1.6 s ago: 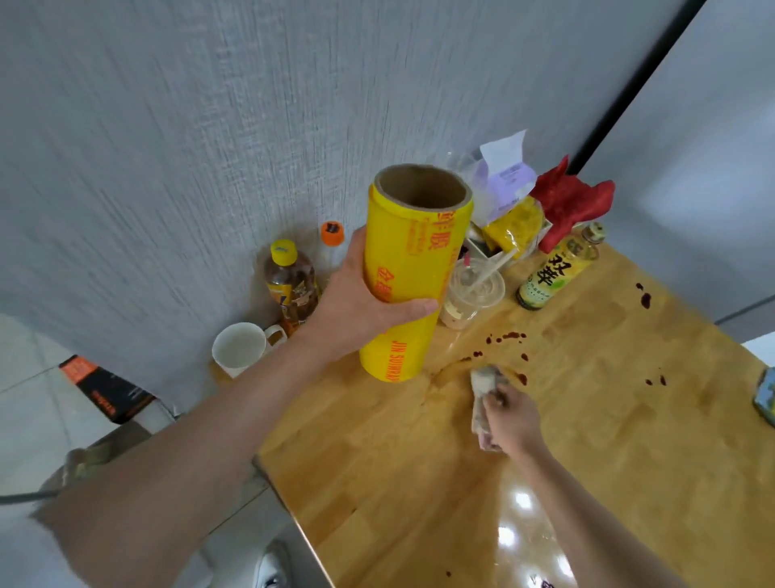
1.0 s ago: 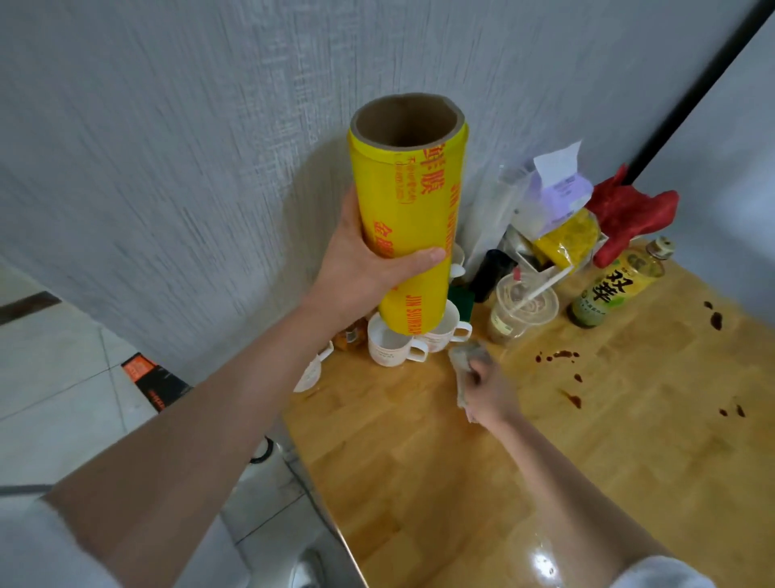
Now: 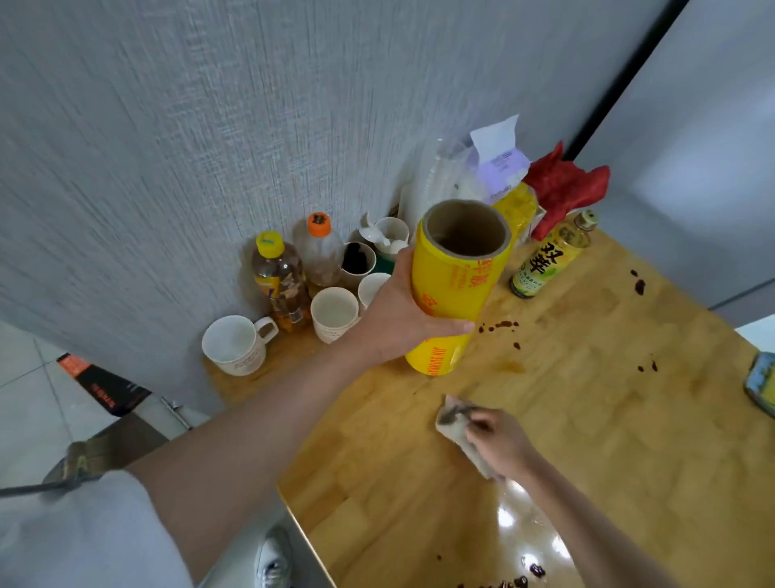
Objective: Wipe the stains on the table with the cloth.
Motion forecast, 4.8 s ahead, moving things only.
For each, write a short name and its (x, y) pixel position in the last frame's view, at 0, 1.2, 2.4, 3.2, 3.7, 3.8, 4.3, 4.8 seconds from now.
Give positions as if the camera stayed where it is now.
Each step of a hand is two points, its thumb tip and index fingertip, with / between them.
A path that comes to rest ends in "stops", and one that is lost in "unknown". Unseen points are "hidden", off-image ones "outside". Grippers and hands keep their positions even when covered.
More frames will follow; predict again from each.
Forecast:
yellow cling film roll: (452, 289) (459, 304) stops
grey wiping cloth: (458, 427) (328, 427) (451, 435) (342, 388) (250, 354) (239, 391) (298, 431) (331, 438)
white mug with pink print: (335, 314) (337, 316) (376, 340) (366, 339) stops
white mug with pink print: (235, 344) (235, 344) (235, 344) (234, 338) (190, 341) (207, 337) (256, 341) (252, 344)
left hand: (474, 327)/(433, 242) (334, 337)/(346, 285) (381, 357)/(362, 314) (258, 352)/(219, 318) (212, 357)/(182, 325) (226, 355)/(199, 318) (273, 361)/(248, 318) (306, 422)/(332, 384)
right hand: (472, 427)/(462, 438) (338, 438)/(334, 442) (459, 449)/(447, 444) (343, 405)/(341, 400) (242, 373)/(237, 365) (241, 400)/(234, 399) (308, 445)/(303, 442) (338, 459)/(334, 455)

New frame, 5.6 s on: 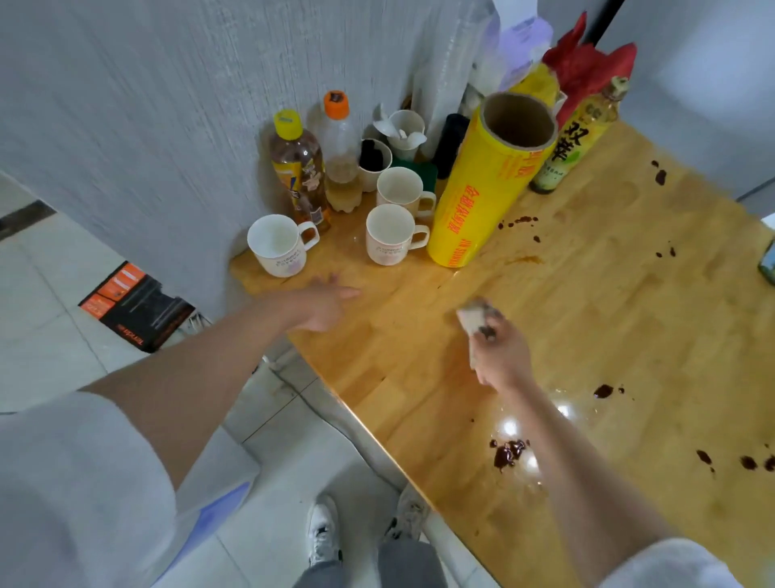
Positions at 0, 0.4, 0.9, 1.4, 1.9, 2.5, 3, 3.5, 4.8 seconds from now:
grey wiping cloth: (475, 321) (404, 381) (437, 417) (516, 421) (546, 388) (556, 313) (583, 339) (618, 398) (640, 427)
left hand: (333, 309)/(359, 288) (357, 326)/(360, 288) (375, 340)/(383, 301) (405, 364)/(415, 319) (424, 336)/(414, 290) (449, 334)/(427, 279) (449, 336)/(429, 279) (443, 337)/(449, 289) (465, 375)/(482, 335)
right hand: (479, 336)/(468, 332) (422, 396)/(400, 389) (455, 433)/(433, 432) (527, 437)/(505, 422) (557, 409)/(538, 399) (546, 337)/(536, 328) (581, 363)/(571, 349) (610, 422)/(604, 419) (645, 456)/(630, 448)

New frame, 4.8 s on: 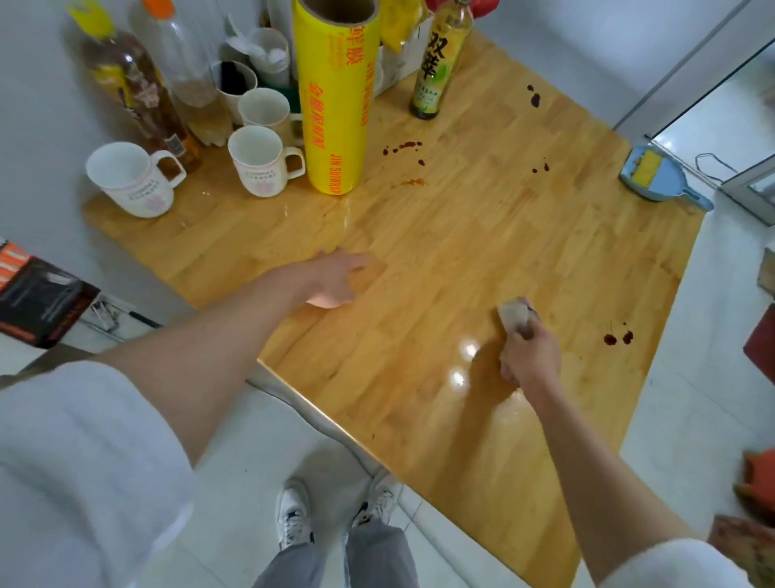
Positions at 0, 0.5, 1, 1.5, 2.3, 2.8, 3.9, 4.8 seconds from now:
grey wiping cloth: (516, 316) (509, 356) (530, 392) (580, 404) (590, 459) (596, 450) (524, 455) (574, 362)
left hand: (354, 292)/(369, 253) (363, 318)/(379, 275) (363, 316)/(378, 272) (420, 361)/(418, 312) (462, 380)/(455, 328) (506, 395)/(489, 324) (503, 394)/(489, 323) (516, 318)/(480, 255)
right hand: (521, 340)/(509, 336) (509, 381)/(500, 375) (531, 411)/(522, 394) (572, 425)/(566, 405) (597, 480)/(581, 473) (602, 483)/(595, 485) (536, 487)/(515, 480) (587, 383)/(572, 379)

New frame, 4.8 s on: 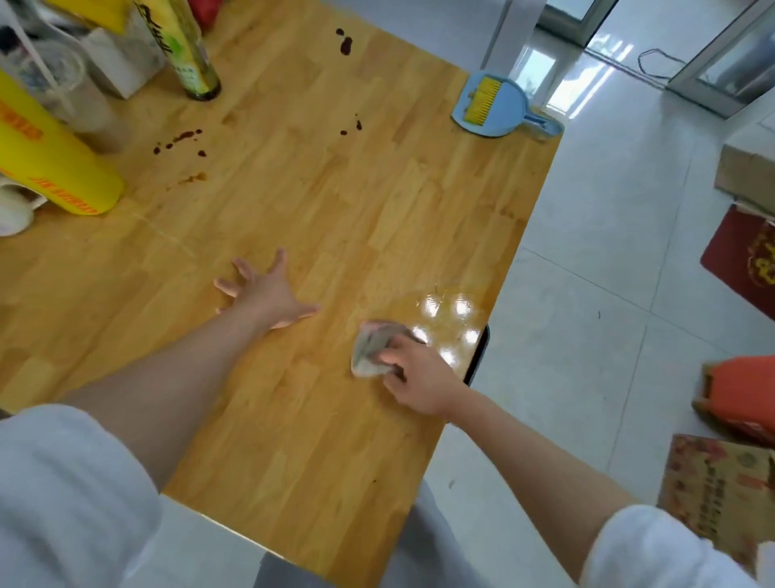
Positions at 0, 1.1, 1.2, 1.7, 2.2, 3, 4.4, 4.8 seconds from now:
yellow cling film roll: (42, 152) (42, 152) (42, 152) (42, 152) (42, 152) (42, 152) outside outside
grey wiping cloth: (375, 348) (330, 276) (416, 216) (373, 183) (340, 175) (195, 167) (125, 167) (135, 158)
left hand: (323, 308)/(279, 246) (224, 260)/(212, 219) (209, 255)/(213, 216) (186, 240)/(210, 212) (189, 230)/(197, 217) (87, 214)/(64, 225) outside outside
right hand: (388, 368)/(375, 367) (345, 285)/(322, 289) (415, 241)/(401, 231) (375, 209)/(363, 195) (354, 192)/(337, 192) (214, 168)/(208, 181) (138, 173)/(133, 172) (146, 174)/(148, 175)

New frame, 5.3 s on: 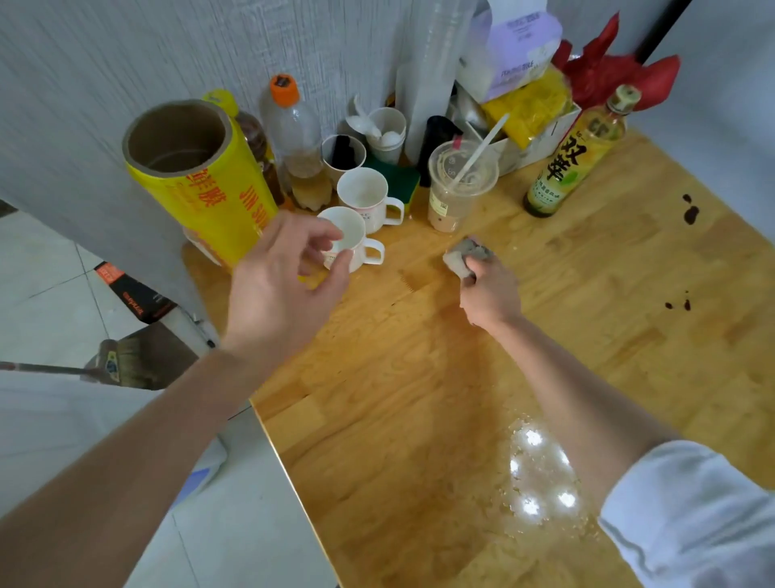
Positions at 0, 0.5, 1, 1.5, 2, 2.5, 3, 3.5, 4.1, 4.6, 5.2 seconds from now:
grey wiping cloth: (464, 257) (500, 234) (422, 257) (538, 294) (569, 322) (679, 312) (726, 383) outside (746, 586) (765, 584) outside
clear plastic cup with straw: (458, 184) (475, 174) (467, 141) (463, 183) (464, 177) (453, 189) stops
left hand: (343, 250)/(331, 226) (484, 206)/(460, 137) (483, 163)/(462, 98) (474, 210)/(464, 144) (491, 196)/(463, 150) (520, 349)/(528, 297) (523, 349)/(540, 297) (619, 443)/(610, 376) (627, 450)/(614, 379) (704, 497)/(677, 415) (721, 507)/(694, 384)
right hand: (473, 276)/(464, 281) (511, 251)/(502, 247) (431, 268)/(423, 272) (559, 309)/(541, 308) (588, 344)/(567, 339) (680, 336)/(662, 319) (733, 418)/(712, 386) outside outside outside outside

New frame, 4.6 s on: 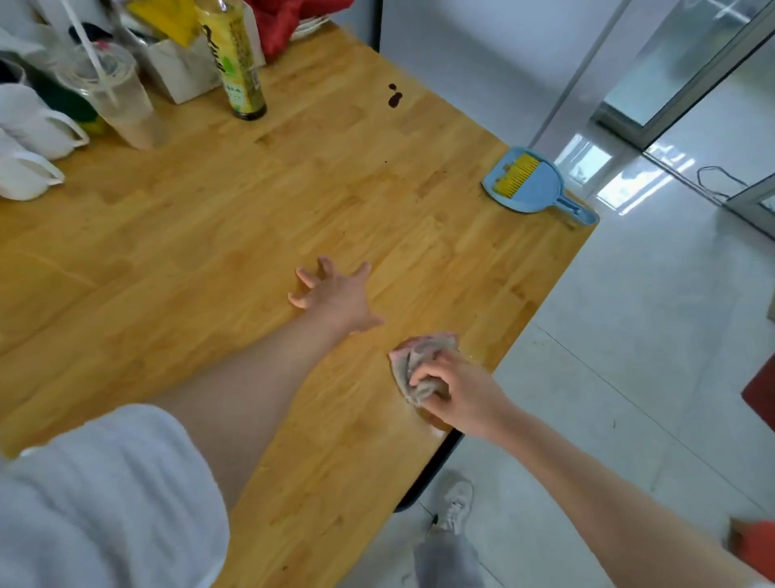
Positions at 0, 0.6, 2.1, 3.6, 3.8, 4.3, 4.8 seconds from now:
grey wiping cloth: (419, 366) (468, 278) (599, 179) (566, 208) (519, 234) (526, 205) (497, 165)
blue dustpan with yellow brush: (526, 182) (526, 182) (526, 176) (361, 293) (351, 300) (342, 303) (342, 303)
left hand: (385, 318)/(367, 260) (393, 320)/(373, 229) (520, 203)/(523, 205) (404, 267)/(393, 256) (401, 273)/(387, 260) (407, 248)/(393, 237) (368, 205)/(309, 162)
right hand: (420, 389)/(415, 384) (482, 298)/(466, 294) (608, 181)/(602, 163) (569, 217)/(562, 210) (512, 248)/(508, 245) (523, 212)/(516, 205) (490, 192)/(485, 176)

